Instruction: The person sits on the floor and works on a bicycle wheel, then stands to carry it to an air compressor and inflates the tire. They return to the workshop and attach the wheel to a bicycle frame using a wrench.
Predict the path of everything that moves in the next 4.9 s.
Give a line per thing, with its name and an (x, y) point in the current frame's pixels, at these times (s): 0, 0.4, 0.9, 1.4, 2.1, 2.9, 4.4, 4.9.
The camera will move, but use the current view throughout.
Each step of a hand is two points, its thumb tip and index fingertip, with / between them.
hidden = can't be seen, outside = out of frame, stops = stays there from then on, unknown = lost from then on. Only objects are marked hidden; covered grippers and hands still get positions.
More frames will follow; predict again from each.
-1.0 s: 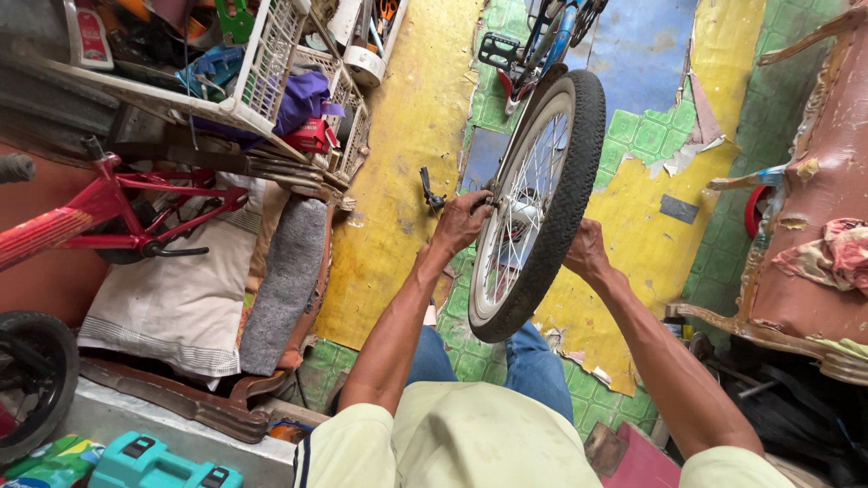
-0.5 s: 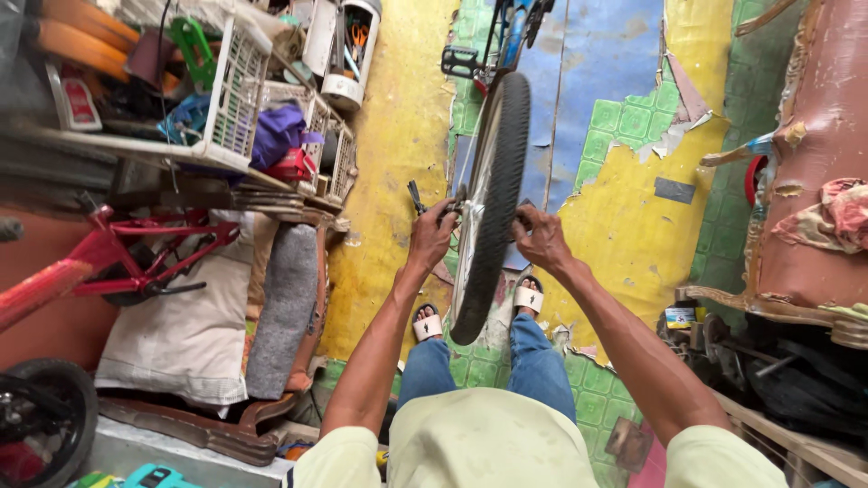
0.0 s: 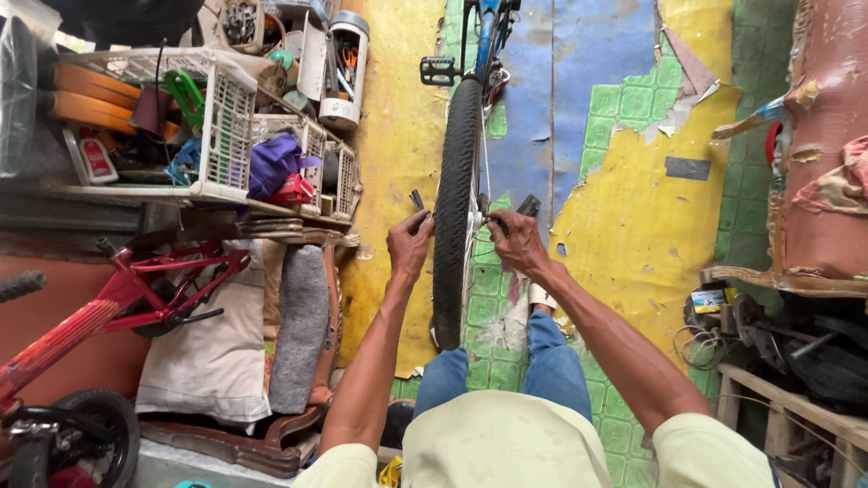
bicycle wheel with black tire: (458, 214) (464, 212) (479, 206) (477, 208) (459, 200) stops
left hand: (430, 218)/(427, 209) (431, 216)/(430, 210) (444, 208)/(439, 201) (445, 223)/(440, 210) (427, 247)/(416, 235) (418, 264)/(422, 263) (476, 313)/(473, 310) (549, 308)/(537, 298)
right hand: (490, 223)/(488, 219) (493, 220)/(491, 218) (500, 224)/(508, 220) (515, 213)/(515, 195) (602, 340)/(605, 354) (636, 358)/(641, 372) (677, 393)/(680, 389) (674, 379)/(667, 373)

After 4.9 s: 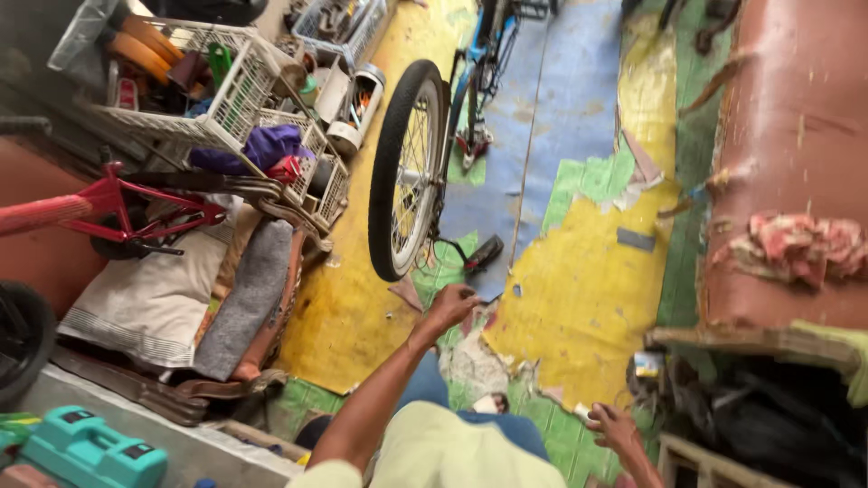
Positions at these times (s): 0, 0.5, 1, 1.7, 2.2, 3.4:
left hand: (481, 298)/(474, 293) (493, 284)/(485, 275) (491, 281)/(484, 271) (485, 282)/(480, 273) (542, 286)/(533, 271) (662, 405)/(652, 374)
right hand: (591, 392)/(587, 393) (595, 447)/(598, 450) (580, 422)/(582, 423) (582, 439)/(588, 446) (619, 432)/(626, 437) outside

